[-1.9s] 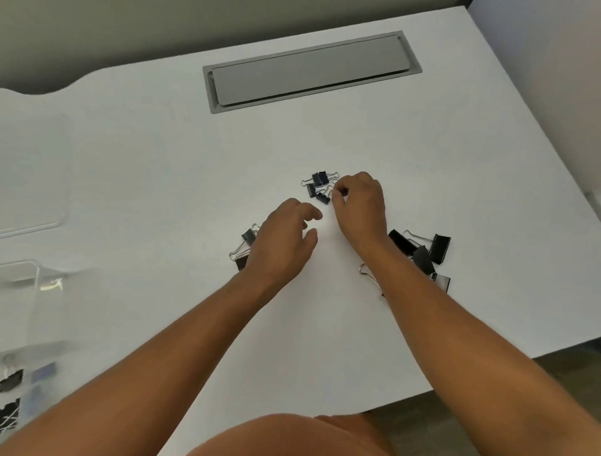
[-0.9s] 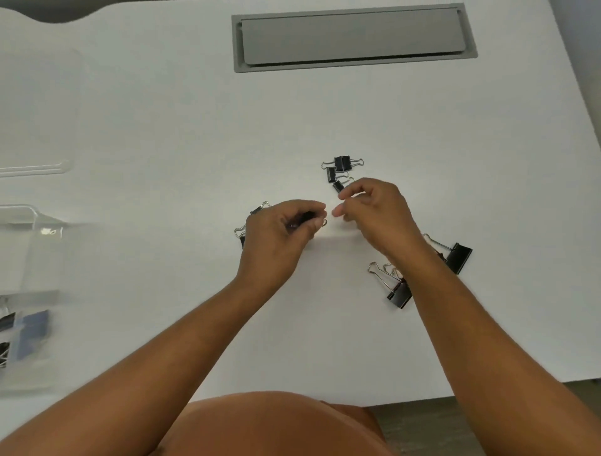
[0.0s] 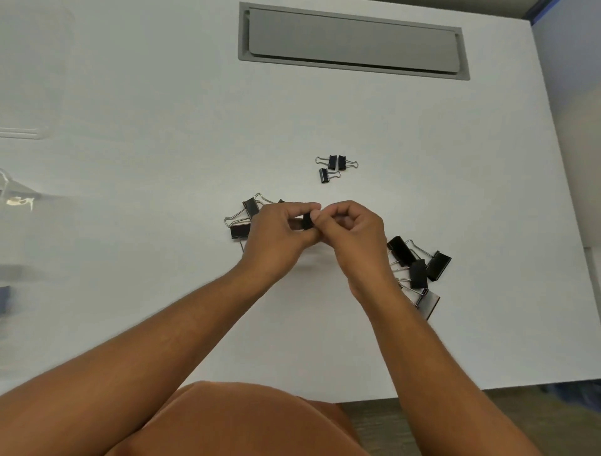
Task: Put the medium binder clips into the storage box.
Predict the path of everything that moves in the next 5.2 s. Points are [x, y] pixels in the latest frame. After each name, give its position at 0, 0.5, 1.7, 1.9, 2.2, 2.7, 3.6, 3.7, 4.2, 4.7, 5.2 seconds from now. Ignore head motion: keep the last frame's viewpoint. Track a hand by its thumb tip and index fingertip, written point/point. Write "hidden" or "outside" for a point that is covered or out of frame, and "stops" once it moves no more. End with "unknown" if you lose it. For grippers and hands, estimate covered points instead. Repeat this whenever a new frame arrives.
small black binder clip: [306, 221] [285, 215] [2, 275] outside outside outside outside stops
small black binder clip: [319, 210] [292, 231] outside hidden hidden hidden outside outside stops
small black binder clip: [324, 175] [326, 185] hidden hidden hidden outside stops
left hand: [326, 227]/[321, 208] [285, 223]/[286, 212] outside outside outside outside outside outside outside [225, 232]/[241, 213] [316, 173]/[325, 145]
right hand: [317, 215]/[320, 219] [333, 191]/[329, 179] outside outside outside outside outside outside outside [258, 215]/[248, 205] [334, 175]/[342, 148]

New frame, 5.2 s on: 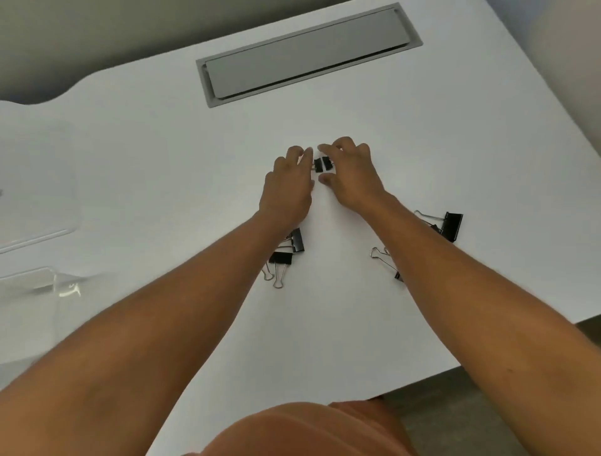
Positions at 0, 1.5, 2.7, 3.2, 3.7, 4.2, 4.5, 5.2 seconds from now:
small black binder clip: [318, 165] outside hidden hidden hidden hidden hidden hidden
small black binder clip: [327, 163] outside hidden hidden hidden hidden hidden hidden
medium black binder clip: [255, 254] [255, 254] [255, 254] [255, 254] [254, 250] [249, 271] [193, 296] outside
medium black binder clip: [281, 258] [281, 258] [281, 258] [281, 258] [290, 277] [283, 269] [235, 294] outside
left hand: [306, 181]/[306, 152] outside outside [225, 320]/[231, 298] [267, 266]/[261, 255] [252, 275]/[241, 270] [182, 301]/[189, 297] outside
right hand: [324, 176]/[322, 149] outside [7, 353]/outside [249, 301]/[241, 291] [280, 285]/[285, 279] [279, 257]/[262, 261] [223, 285]/[207, 298] outside

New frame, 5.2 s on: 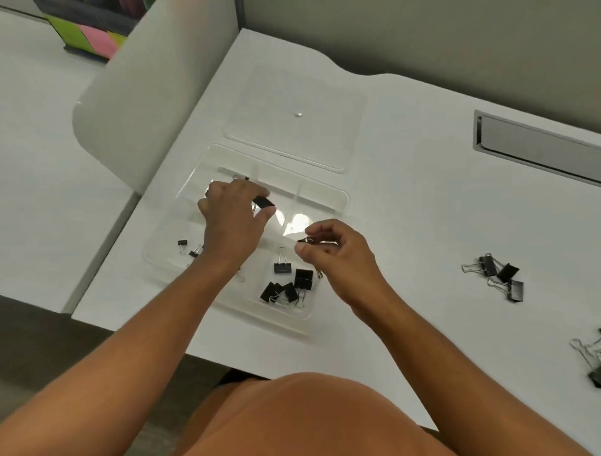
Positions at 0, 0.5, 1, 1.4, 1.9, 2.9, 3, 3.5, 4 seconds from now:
medium black binder clip: [264, 202] [261, 211] [258, 219] [258, 219] [258, 219] [258, 219] [258, 219] hidden hidden
medium black binder clip: [306, 243] [264, 205] [264, 201] [264, 201] [264, 201] [264, 201] [264, 201] [264, 201] hidden
medium black binder clip: [487, 265] [487, 265] [487, 265] [487, 265] [486, 275] [495, 279] hidden hidden hidden
medium black binder clip: [507, 273] [507, 273] [507, 273] [507, 273] [507, 273] [476, 273] [472, 273] [296, 179] hidden
medium black binder clip: [516, 291] [516, 291] [516, 291] [517, 301] [519, 314] [507, 299] [506, 297] [323, 185] [296, 187]
left hand: [273, 206]/[268, 196] [242, 228]/[250, 223] [347, 242]/[356, 240] [472, 293]/[483, 275] [485, 281]/[487, 271] [528, 254]/[492, 279] [500, 252]/[475, 282] [248, 199]/[255, 201] [251, 189]/[244, 190]
right hand: [298, 244]/[306, 232] [268, 214]/[256, 197] [378, 262]/[369, 255] [505, 299]/[510, 279] [507, 317]/[518, 302] [528, 287]/[516, 276] [476, 285]/[481, 263] [291, 184]/[300, 179] [292, 187]/[275, 177]

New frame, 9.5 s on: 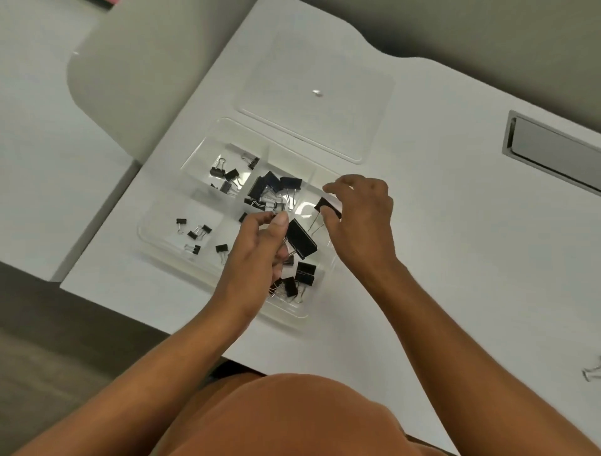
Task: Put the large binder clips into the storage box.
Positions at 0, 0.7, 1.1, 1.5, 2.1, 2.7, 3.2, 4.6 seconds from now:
large black binder clip: hidden [286, 201] [305, 219] [325, 229] stops
large black binder clip: [300, 239] [334, 201] [335, 194] [335, 187] [362, 215] hidden hidden hidden
large black binder clip: outside outside outside outside outside outside outside [277, 216]
large black binder clip: outside outside outside outside outside outside outside [339, 202]
left hand: [281, 213]/[285, 219] [292, 195]/[293, 195] [318, 227]/[304, 194] [324, 243]/[303, 184] [405, 277]/[404, 232] [582, 388]/[600, 349] outside [278, 220]/[272, 207]
right hand: [329, 205]/[328, 188] [326, 206]/[332, 182] [322, 202]/[309, 203] [335, 195]/[335, 179] [417, 269]/[411, 253] outside outside [332, 210]/[330, 191]

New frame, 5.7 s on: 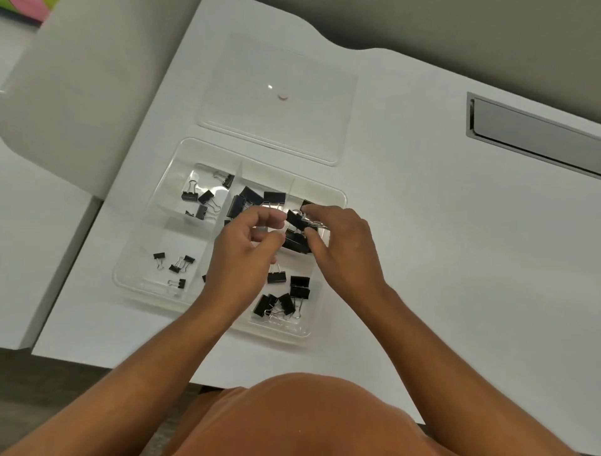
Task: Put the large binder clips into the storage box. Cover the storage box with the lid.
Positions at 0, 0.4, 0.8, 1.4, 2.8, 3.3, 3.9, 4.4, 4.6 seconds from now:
clear plastic lid: [280, 100] [280, 100] [280, 100] [275, 67] [292, 69] [285, 108] [241, 193] [243, 218] [253, 219]
left hand: [279, 230]/[285, 216] [241, 131]/[248, 120] [230, 106]/[205, 85] [201, 77]/[207, 71] [197, 115]/[198, 112] [169, 146]/[196, 156] [142, 177]/[138, 157] [144, 196]/[137, 173] [151, 201]/[145, 178]
right hand: [311, 230]/[305, 209] [354, 168]/[344, 157] [333, 145]/[343, 137] [357, 143]/[358, 125] [423, 168]/[398, 144] [439, 183]/[446, 168] [401, 249]/[378, 216] [319, 273]/[335, 244] [326, 273]/[338, 244]

